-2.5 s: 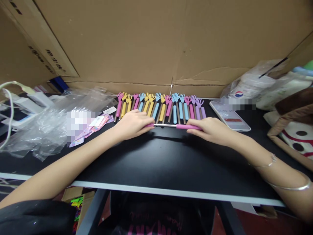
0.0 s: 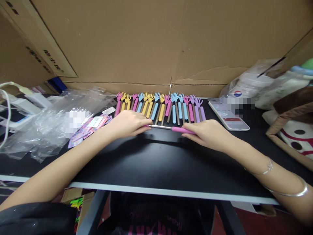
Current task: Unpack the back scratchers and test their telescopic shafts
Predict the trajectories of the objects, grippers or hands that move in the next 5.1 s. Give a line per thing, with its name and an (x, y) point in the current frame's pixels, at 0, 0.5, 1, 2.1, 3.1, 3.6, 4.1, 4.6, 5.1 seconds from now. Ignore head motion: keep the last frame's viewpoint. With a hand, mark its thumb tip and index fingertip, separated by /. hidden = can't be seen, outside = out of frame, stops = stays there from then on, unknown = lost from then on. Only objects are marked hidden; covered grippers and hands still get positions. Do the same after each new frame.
pink telescopic back scratcher: (167, 128) (166, 125) (167, 129) (168, 135) stops
left hand: (150, 127)/(146, 126) (149, 124)/(144, 124) (151, 128)/(151, 125) (141, 139)/(146, 130) (142, 140)/(143, 132) (142, 140)/(142, 133) (143, 140)/(142, 133) stops
right hand: (183, 133)/(188, 131) (186, 130)/(191, 130) (184, 133)/(187, 129) (187, 138)/(190, 137) stops

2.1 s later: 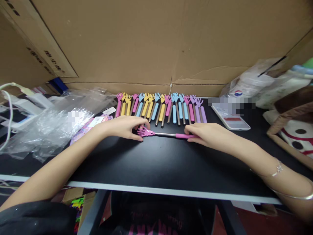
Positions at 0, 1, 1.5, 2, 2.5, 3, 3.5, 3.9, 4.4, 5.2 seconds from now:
pink telescopic back scratcher: (169, 135) (169, 135) (169, 135) (169, 135) (169, 134) (169, 135) (168, 135) (167, 135) (169, 133) (174, 124)
left hand: (142, 139)/(147, 130) (143, 140)/(143, 132) (143, 140)/(143, 133) (144, 140)/(143, 132) (143, 139)/(143, 132) (142, 139)/(145, 131) (143, 138)/(146, 131) (151, 136)/(148, 132) (157, 132)/(157, 130) unknown
right hand: (188, 138)/(190, 136) (187, 137)/(189, 137) (187, 137)/(189, 136) (187, 137)/(188, 136) (187, 136)/(188, 136) (187, 137)/(187, 136) (187, 138)/(186, 135) (183, 138)/(184, 136) (178, 134)/(177, 131) unknown

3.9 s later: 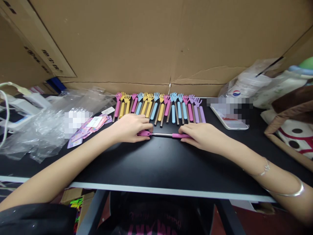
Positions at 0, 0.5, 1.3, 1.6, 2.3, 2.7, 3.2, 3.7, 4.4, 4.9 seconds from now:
pink telescopic back scratcher: (166, 135) (168, 133) (173, 124) (175, 120) (180, 120) (177, 121) (176, 119) (179, 116) (177, 123) (174, 131)
left hand: (149, 136)/(147, 132) (156, 132)/(156, 129) unknown
right hand: (182, 138)/(183, 136) (177, 134)/(176, 131) unknown

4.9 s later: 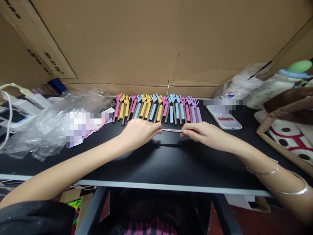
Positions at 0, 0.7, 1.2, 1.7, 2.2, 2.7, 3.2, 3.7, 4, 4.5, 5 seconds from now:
pink telescopic back scratcher: (172, 131) (171, 120) (169, 128) (170, 129) (172, 128) (169, 119) (173, 117) (174, 114) (175, 117) (171, 120) (170, 123)
left hand: (160, 131)/(155, 130) (149, 120)/(147, 119) (155, 128)/(154, 127) (158, 130)/(156, 128) (158, 128)/(150, 127) (126, 119)/(120, 123) (100, 115)/(99, 116) (100, 112)/(97, 111) (100, 112)/(102, 111) (127, 118)/(129, 116) (147, 122)/(146, 121)
right hand: (183, 132)/(182, 137) (197, 124)/(199, 126) (185, 131)/(183, 132) (181, 132)/(180, 130) (186, 131)/(185, 128) (213, 122)/(209, 119) (246, 122)/(241, 120) (242, 117)/(240, 118) (247, 112)/(245, 119) (216, 124)/(212, 126) (193, 127)/(192, 130)

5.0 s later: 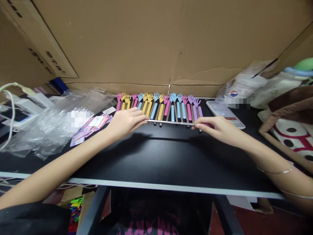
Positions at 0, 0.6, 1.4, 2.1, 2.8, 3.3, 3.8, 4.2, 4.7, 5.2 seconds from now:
pink telescopic back scratcher: (171, 123) (172, 126) (169, 116) (172, 119) (177, 122) (174, 128) (173, 120) (175, 119) (175, 113) (176, 119)
left hand: (148, 122)/(146, 121) (164, 126)/(160, 125) (117, 112)/(109, 114) (98, 115)/(92, 117) (155, 124)/(147, 123) (163, 131)/(155, 129) (134, 121)/(124, 122) (106, 117)/(100, 119) (99, 111)/(92, 113) (126, 118)/(121, 118)
right hand: (195, 126)/(194, 130) (174, 127)/(176, 129) (220, 124)/(225, 126) (247, 127)/(254, 129) (200, 124)/(202, 126) (182, 128)/(185, 129) (213, 124)/(223, 127) (246, 126)/(253, 126) (250, 119)/(261, 124) (225, 124)/(230, 126)

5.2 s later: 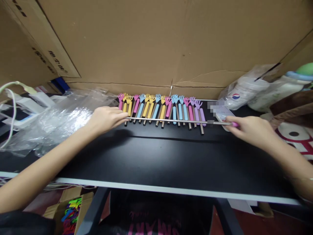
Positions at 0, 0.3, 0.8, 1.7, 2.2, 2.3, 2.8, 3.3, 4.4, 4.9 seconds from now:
pink telescopic back scratcher: (178, 121) (177, 130) (178, 132) (176, 118) (174, 120) (175, 122) (178, 130) (176, 122) (177, 123) (179, 126)
left hand: (128, 119)/(122, 119) (156, 132)/(149, 132) (165, 134)/(156, 133) (100, 115)/(92, 116) (126, 116)/(118, 116) (141, 119)/(133, 120) (169, 131)/(158, 130) (139, 121)/(130, 122) (107, 118)/(103, 118) (157, 126)/(146, 127)
right hand: (227, 127)/(232, 129) (194, 133)/(196, 133) (186, 133)/(189, 133) (255, 127)/(261, 128) (221, 125)/(225, 127) (208, 128)/(211, 129) (184, 130)/(186, 132) (212, 122)/(219, 126) (245, 129)/(247, 130) (202, 129)/(204, 131)

